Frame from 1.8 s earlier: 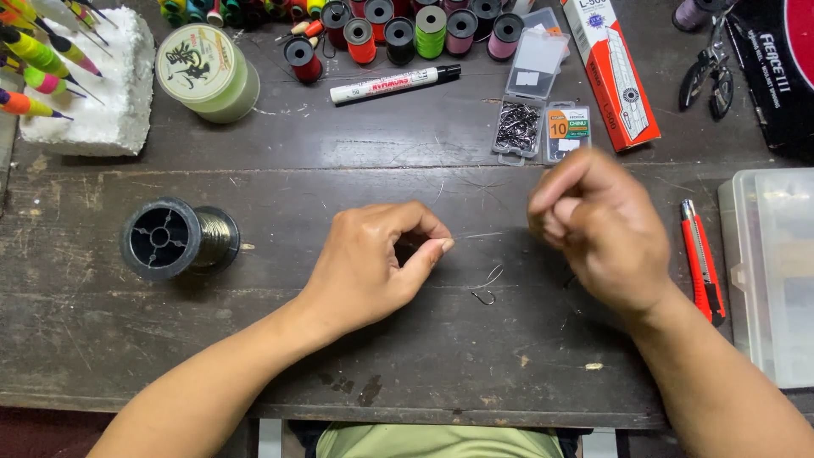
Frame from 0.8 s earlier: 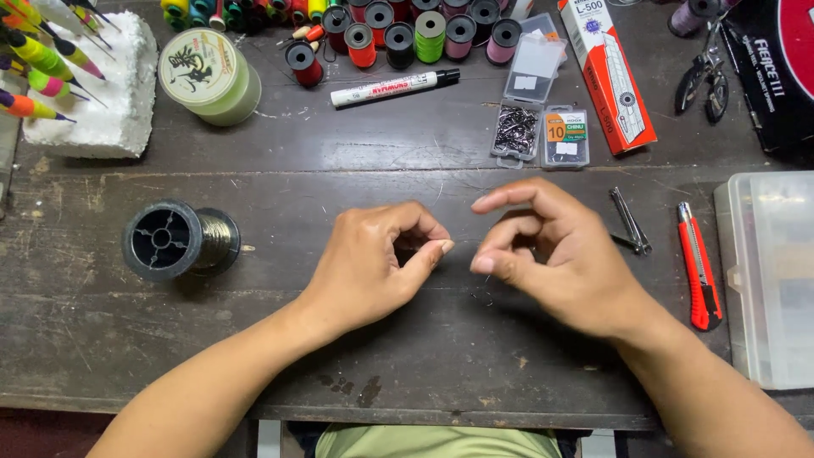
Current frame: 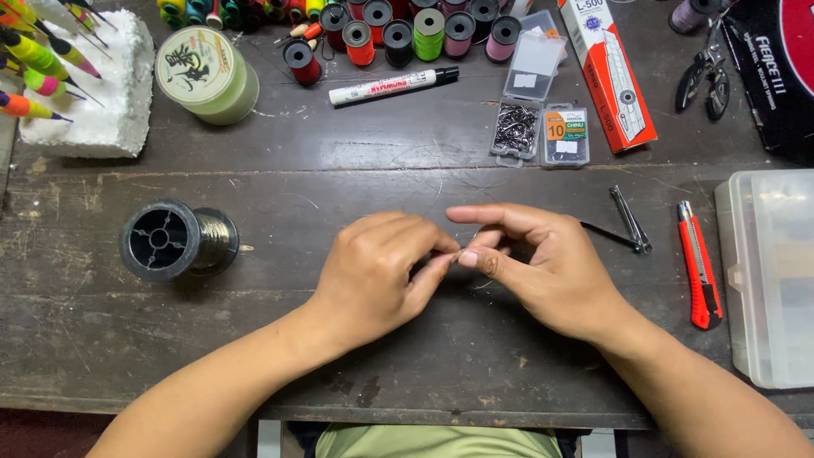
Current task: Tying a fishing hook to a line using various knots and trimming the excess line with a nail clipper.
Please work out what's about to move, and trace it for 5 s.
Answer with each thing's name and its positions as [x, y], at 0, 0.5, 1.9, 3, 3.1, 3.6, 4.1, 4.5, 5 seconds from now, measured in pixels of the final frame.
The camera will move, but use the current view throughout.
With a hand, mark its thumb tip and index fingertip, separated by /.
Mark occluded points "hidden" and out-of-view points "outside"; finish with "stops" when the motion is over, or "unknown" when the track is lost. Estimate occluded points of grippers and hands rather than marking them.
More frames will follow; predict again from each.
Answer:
thin clear fishing line: [463, 251] [462, 248] [462, 235] [487, 218] [486, 216] [493, 202] [517, 171] [493, 184] [436, 258]
small dark fishing hook: [475, 297] [475, 297] [475, 297] [475, 297] [475, 297] [475, 297] [475, 297] [448, 284] [446, 314]
left hand: [450, 253]/[444, 254] [455, 246]/[450, 253] [446, 240]/[444, 241] [428, 238]/[448, 242] [424, 237]/[443, 244] [422, 236]/[441, 246] [414, 211]/[423, 219] [404, 201]/[419, 210] [422, 234]/[440, 246]
right hand: [462, 255]/[449, 211] [462, 258]/[452, 230] [483, 230]/[480, 229] [516, 191]/[518, 196] [520, 188]/[522, 195] [526, 179]/[537, 180] [648, 102]/[650, 119] [654, 96]/[653, 109] [447, 244]/[431, 213]

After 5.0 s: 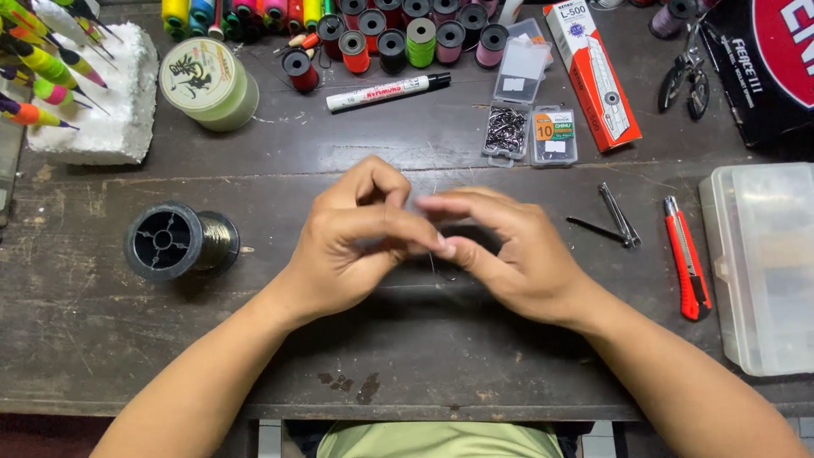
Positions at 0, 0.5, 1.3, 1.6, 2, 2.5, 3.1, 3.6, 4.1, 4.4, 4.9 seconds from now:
thin clear fishing line: [434, 254] [440, 289] [467, 170] [464, 208] [458, 230] [456, 222] [462, 221] [462, 224] [454, 232] stops
small dark fishing hook: [444, 304] [442, 333] hidden hidden hidden hidden hidden hidden hidden hidden hidden
left hand: [420, 231]/[438, 241] [422, 242]/[450, 272] [330, 168]/[339, 179] [389, 227]/[409, 230] [445, 233]/[452, 234] [443, 225]/[450, 225] [434, 221]/[444, 200] [440, 222]/[446, 227] [442, 227]/[440, 230] [444, 229]/[444, 227] [443, 231]/[443, 234]
right hand: [444, 241]/[429, 212] [448, 264]/[436, 274] [601, 158]/[604, 160] [524, 193]/[525, 191] [463, 237]/[462, 234] [467, 232]/[456, 233] [466, 225]/[465, 227] [469, 225]/[470, 231] [458, 233]/[459, 202] [458, 235]/[460, 232] [457, 234]/[459, 224]

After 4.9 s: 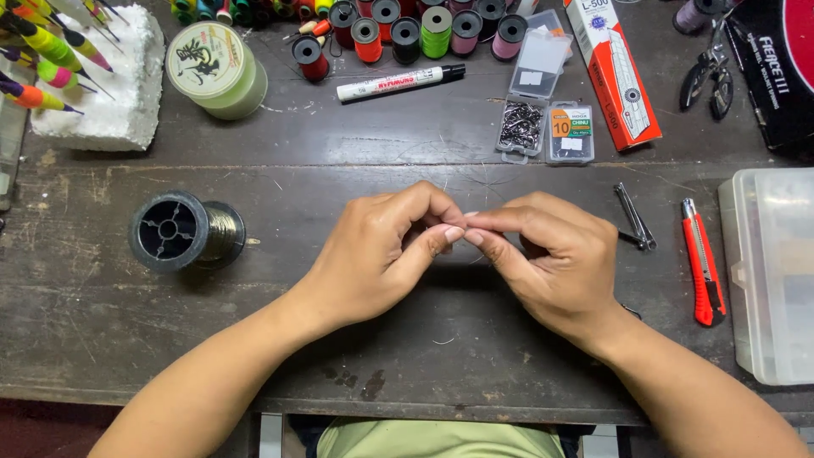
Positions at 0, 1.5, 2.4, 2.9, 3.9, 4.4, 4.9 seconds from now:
left hand: [453, 228]/[453, 231] [457, 223]/[462, 230] [459, 222]/[468, 222] [452, 223]/[462, 223] [461, 225]/[466, 231] [456, 233]/[464, 234] [462, 231]/[455, 237]
right hand: [467, 232]/[470, 221] [470, 227]/[474, 221] [476, 227]/[479, 196] [471, 228]/[467, 234] [473, 226]/[467, 217] [486, 222]/[483, 236] [475, 237]/[469, 210]

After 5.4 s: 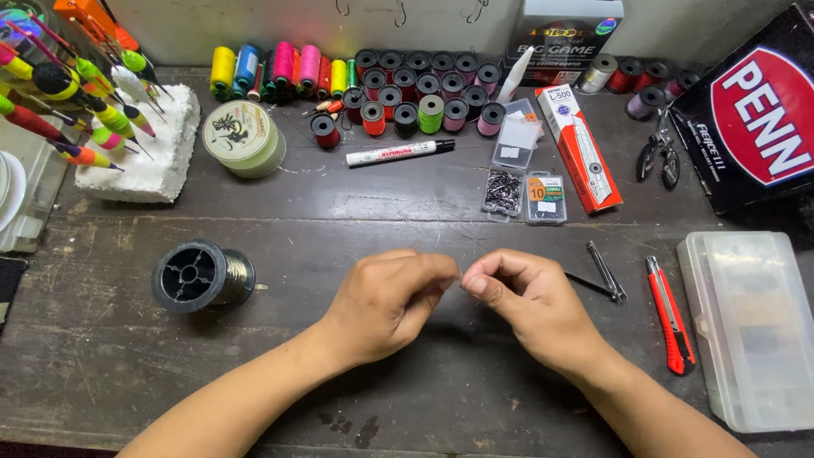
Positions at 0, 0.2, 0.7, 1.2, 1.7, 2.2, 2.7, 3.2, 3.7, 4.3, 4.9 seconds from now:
right hand: [470, 276]/[465, 286] [474, 267]/[467, 285] [464, 285]/[461, 270] [470, 272]/[464, 287] [480, 263]/[471, 286] [471, 278]/[469, 249] [463, 272]/[456, 263] [468, 275]/[462, 279] [469, 278]/[467, 261] [471, 272]/[467, 281] [472, 272]/[468, 288]

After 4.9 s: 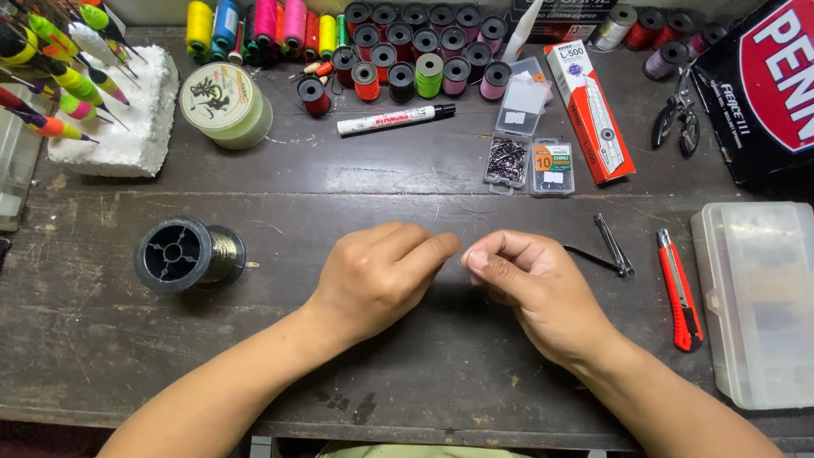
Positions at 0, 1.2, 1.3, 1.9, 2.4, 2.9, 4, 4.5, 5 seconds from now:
thin clear fishing line: [463, 252] [458, 263] [458, 259] [513, 222] [457, 263] [460, 267] [460, 267] [464, 268] [458, 270]
left hand: [438, 240]/[455, 244] [456, 268]/[463, 269] [451, 259]/[461, 263] [431, 245]/[440, 256] [427, 251]/[443, 253] [438, 258]/[447, 259] [450, 260]/[445, 269] [448, 267]/[451, 265] [451, 264]/[447, 272]
right hand: [472, 248]/[467, 265] [458, 265]/[449, 269] [466, 258]/[454, 260] [597, 182]/[587, 186] [514, 262]/[512, 265] [466, 282]/[482, 261] [470, 274]/[490, 262] [463, 279]/[482, 262] [454, 274]/[464, 272]

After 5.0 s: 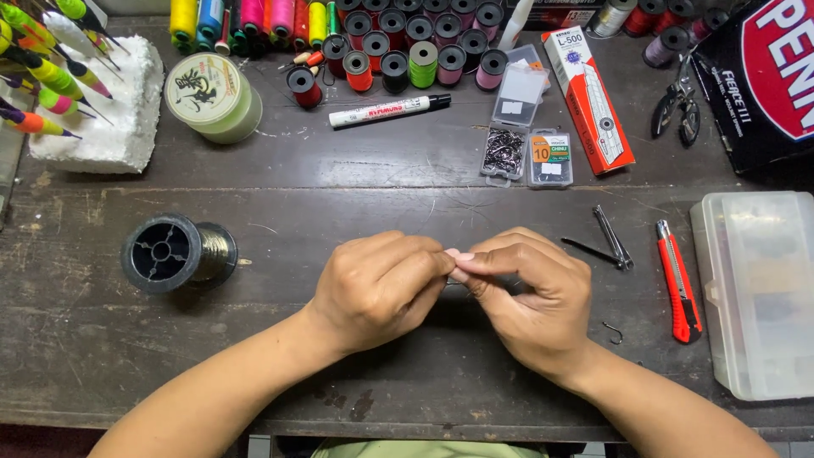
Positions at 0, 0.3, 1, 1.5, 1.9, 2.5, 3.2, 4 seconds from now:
thin clear fishing line: [454, 265] [457, 261] [448, 270] hidden hidden hidden [488, 247] [465, 266]
left hand: [447, 259]/[443, 266] [455, 260]/[446, 262] [450, 265]/[444, 277] [437, 271]/[438, 282] [448, 271]/[443, 277] [446, 276]/[450, 274] [442, 262]/[446, 262] [450, 271]/[452, 269]
right hand: [451, 269]/[460, 266] [455, 270]/[467, 258] [449, 282]/[449, 256] [457, 283]/[436, 287] [462, 276]/[443, 287] [455, 289]/[450, 284] [575, 217]/[573, 214] [478, 255]/[480, 255]

